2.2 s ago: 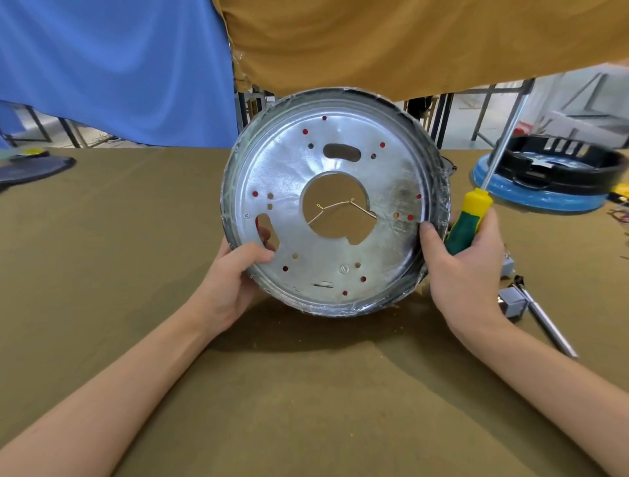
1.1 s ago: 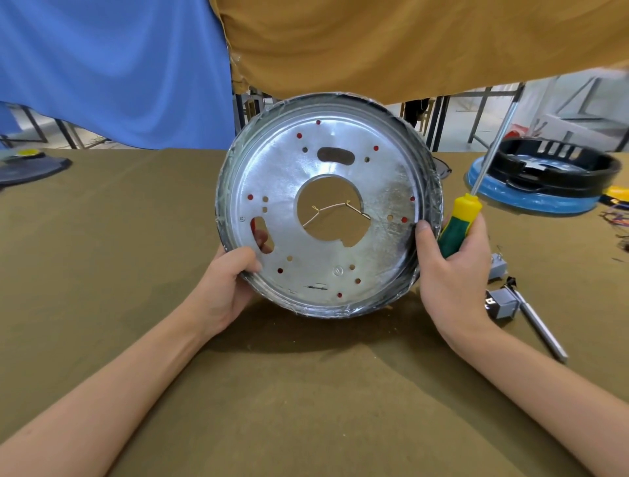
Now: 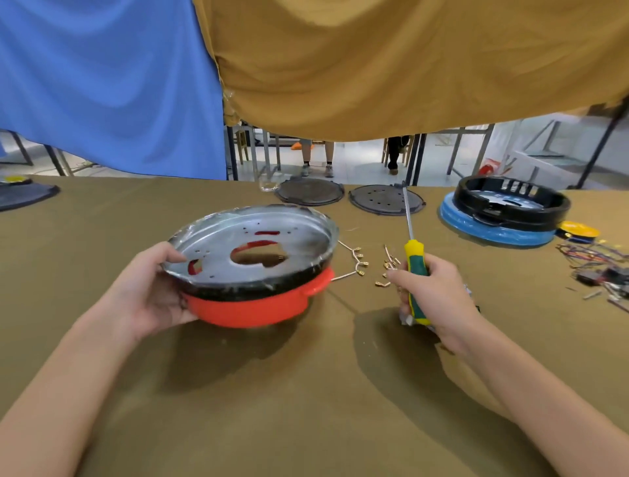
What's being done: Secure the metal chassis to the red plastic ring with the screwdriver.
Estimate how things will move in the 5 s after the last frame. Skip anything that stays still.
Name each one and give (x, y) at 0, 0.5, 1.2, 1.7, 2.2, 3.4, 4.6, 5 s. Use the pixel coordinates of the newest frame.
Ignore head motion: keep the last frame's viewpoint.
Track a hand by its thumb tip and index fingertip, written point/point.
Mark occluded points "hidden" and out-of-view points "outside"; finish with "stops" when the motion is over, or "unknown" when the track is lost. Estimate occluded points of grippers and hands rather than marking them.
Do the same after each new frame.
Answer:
round metal chassis with red plastic ring: (254, 262) (222, 231) (171, 219) (155, 222) (165, 222) (274, 234) (277, 234) (279, 232)
green and yellow screwdriver: (414, 250) (331, 246) (261, 237) (250, 225) (281, 223) (312, 240) (308, 262) (306, 262)
small silver screw: hidden (223, 271) (223, 271) hidden hidden hidden (291, 312) (295, 313)
left hand: (187, 265)/(210, 252) (165, 258)/(185, 242) (132, 247)/(143, 236) (127, 249)/(136, 239) (135, 247)/(142, 240) (212, 250)/(213, 232) (218, 253)/(212, 223) (221, 254)/(213, 219)
right hand: (388, 272)/(398, 278) (302, 284)/(322, 272) (246, 273)/(261, 260) (228, 258)/(244, 246) (263, 265)/(280, 253) (281, 297)/(307, 275) (300, 307)/(299, 293) (301, 306)/(298, 285)

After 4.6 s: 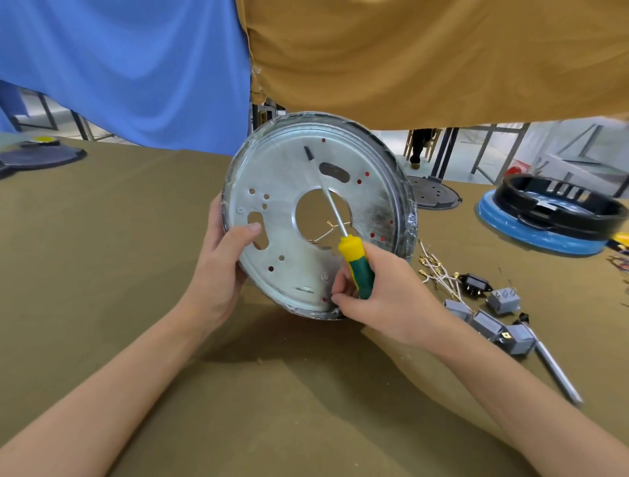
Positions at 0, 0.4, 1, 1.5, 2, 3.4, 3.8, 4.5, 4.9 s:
round metal chassis with red plastic ring: (319, 215) (321, 214) (325, 216) (326, 228) (321, 234) (302, 222) (311, 218) stops
green and yellow screwdriver: (352, 249) (347, 248) (355, 255) (335, 280) (331, 285) (343, 298) (359, 253) (329, 273) (326, 278)
small silver screw: (333, 300) (335, 301) (334, 314) (333, 325) (326, 332) hidden hidden hidden (320, 304)
left hand: (257, 230)/(250, 198) (260, 231)/(252, 194) (261, 231)/(250, 190) (263, 230)/(250, 185) (251, 221)/(243, 186) (234, 208)/(247, 207) (236, 216)/(247, 206) (237, 218)/(246, 207) (236, 220)/(243, 211)
right hand: (338, 295)/(341, 280) (337, 294)/(338, 272) (348, 301)/(358, 278) (336, 323)/(337, 303) (330, 329)/(332, 309) (332, 295)/(340, 286) (341, 288)/(345, 284) (323, 290)/(331, 293) (324, 296)/(328, 300)

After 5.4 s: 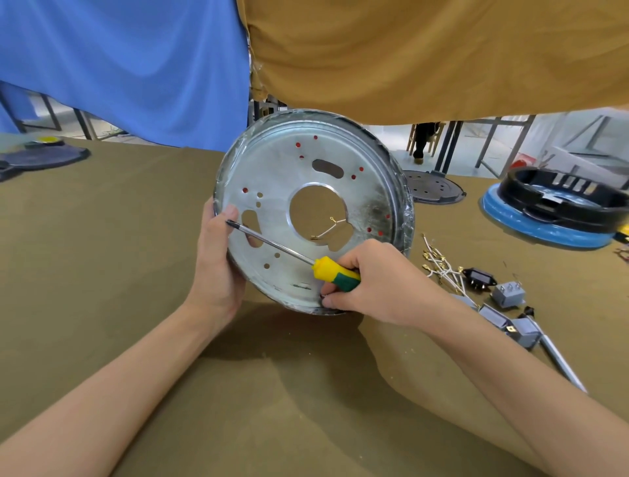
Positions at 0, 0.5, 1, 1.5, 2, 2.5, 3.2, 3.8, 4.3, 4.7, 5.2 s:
round metal chassis with red plastic ring: (314, 211) (318, 212) (317, 213) (310, 213) (310, 220) (283, 202) (265, 190) (266, 187) (274, 189) (275, 191) (278, 192)
green and yellow screwdriver: (325, 269) (325, 266) (316, 274) (320, 262) (323, 259) (370, 242) (378, 262) (367, 256) (372, 271) (370, 273) (376, 269)
small silver screw: (322, 300) (322, 301) (323, 298) (323, 294) (324, 291) (305, 274) (292, 264) (289, 263) (293, 265) stops
left hand: (238, 208)/(250, 205) (217, 199)/(250, 189) (207, 196)/(260, 193) (209, 197)/(259, 197) (209, 197)/(266, 194) (208, 189)/(221, 185) (202, 190)/(192, 167) (210, 198)/(197, 166) (228, 205)/(207, 171) (232, 210)/(210, 176) (232, 213)/(209, 178)
right hand: (322, 298)/(327, 293) (320, 303)/(331, 295) (318, 301)/(321, 293) (318, 295)/(329, 280) (324, 290)/(335, 287) (385, 253)/(370, 233) (390, 267)/(373, 255) (390, 255)/(371, 239) (401, 254)/(402, 263) (403, 259)/(400, 278) (410, 272)/(413, 264)

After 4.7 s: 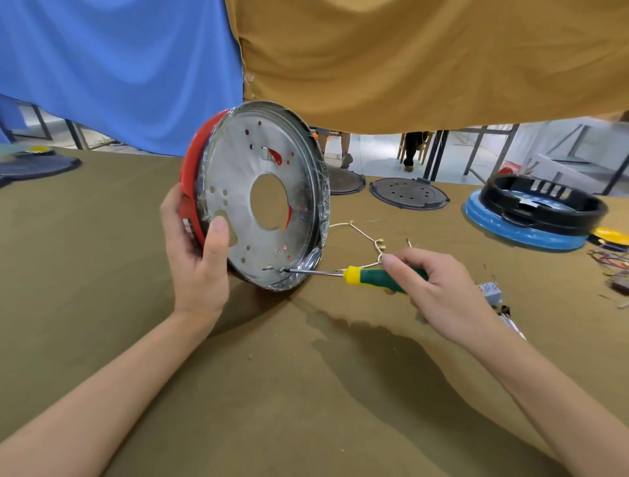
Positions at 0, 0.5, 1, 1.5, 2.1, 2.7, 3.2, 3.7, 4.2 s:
left hand: (218, 216)/(198, 184) (219, 219)/(197, 186) (223, 220)/(201, 187) (221, 220)/(199, 189) (227, 221)/(205, 187) (233, 225)/(207, 188) stops
right hand: (383, 261)/(381, 279) (391, 274)/(394, 266) (390, 256)/(388, 281) (386, 280)/(392, 266) (394, 254)/(389, 273) (387, 271)/(391, 268) (386, 259)/(386, 278) (384, 265)/(384, 281) (382, 274)/(386, 270)

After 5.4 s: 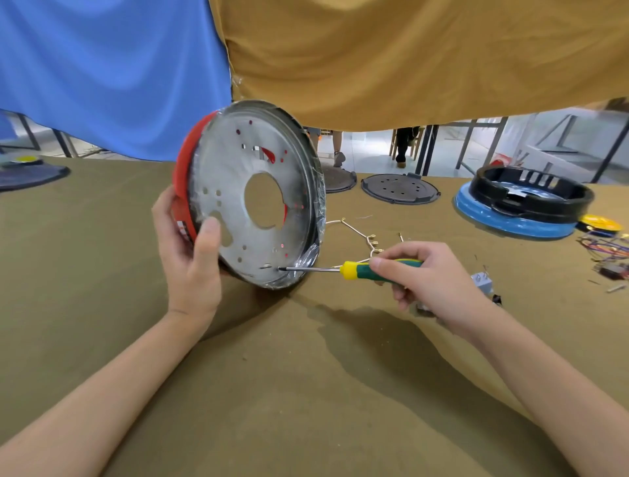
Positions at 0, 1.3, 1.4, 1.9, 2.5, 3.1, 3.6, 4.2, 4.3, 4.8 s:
round metal chassis with red plastic ring: (255, 196) (281, 275) (282, 280) (283, 299) (285, 305) (283, 310) (283, 313) (281, 320) stops
green and yellow screwdriver: (350, 270) (411, 228) (406, 222) (376, 242) (392, 209) (369, 218) (370, 218) (374, 224) stops
small silver screw: (277, 269) hidden hidden hidden hidden (268, 381) (267, 391) (257, 404) (257, 405) (248, 404)
white wire with brass terminals: (353, 228) (353, 228) (353, 228) (353, 228) (353, 228) (353, 228) (353, 228) (357, 181) (347, 185) (343, 198)
left hand: (211, 218)/(194, 188) (209, 223)/(230, 243) (211, 227)/(230, 246) (222, 248)/(224, 269) (226, 260)/(234, 255) (268, 246)/(266, 246) (277, 249)/(277, 243) (279, 255)/(279, 242) (277, 255)/(279, 236) (276, 256)/(278, 237)
right hand: (373, 258)/(373, 266) (397, 252)/(398, 252) (395, 249)/(398, 247) (381, 274)/(381, 261) (360, 233)/(379, 228) (350, 245)/(364, 238) (348, 244)/(363, 241) (359, 259)/(373, 253) stops

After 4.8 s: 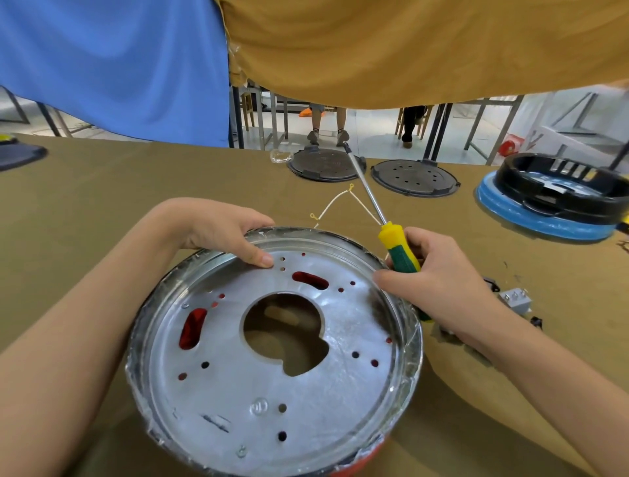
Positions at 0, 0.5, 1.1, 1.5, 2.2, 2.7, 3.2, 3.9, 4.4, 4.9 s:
round metal chassis with red plastic ring: (276, 346) (275, 348) (274, 347) (277, 345) (278, 348) (282, 350) (282, 349) (280, 346) (260, 312) (246, 275)
green and yellow screwdriver: (392, 236) (397, 236) (399, 235) (416, 225) (393, 224) (363, 266) (358, 270) (414, 232) (413, 243) (436, 254)
small silver screw: (242, 451) (239, 455) (240, 451) (246, 450) (245, 451) (249, 449) (251, 448) (252, 442) (248, 409) (259, 355)
small silver screw: hidden hidden hidden hidden (381, 296) (390, 337) (389, 336) (389, 335) (366, 308) (337, 265)
white wire with brass terminals: (356, 197) (361, 219) (372, 177) (356, 235) stops
left hand: (276, 266)/(278, 238) (280, 268)/(280, 259) (277, 268)/(283, 256) (267, 265)/(275, 249) (308, 332)/(359, 264) (295, 345)/(354, 268) (295, 342)/(350, 267) (302, 297)/(338, 232) (236, 222)/(237, 231) (201, 197)/(205, 209)
right hand: (375, 277)/(388, 267) (377, 279)/(396, 269) (369, 271)/(395, 270) (371, 239)/(403, 257) (379, 296)/(388, 276) (386, 333)/(388, 301) (379, 332)/(387, 311) (410, 252)/(415, 246) (457, 248)/(433, 228) (475, 253)/(455, 239)

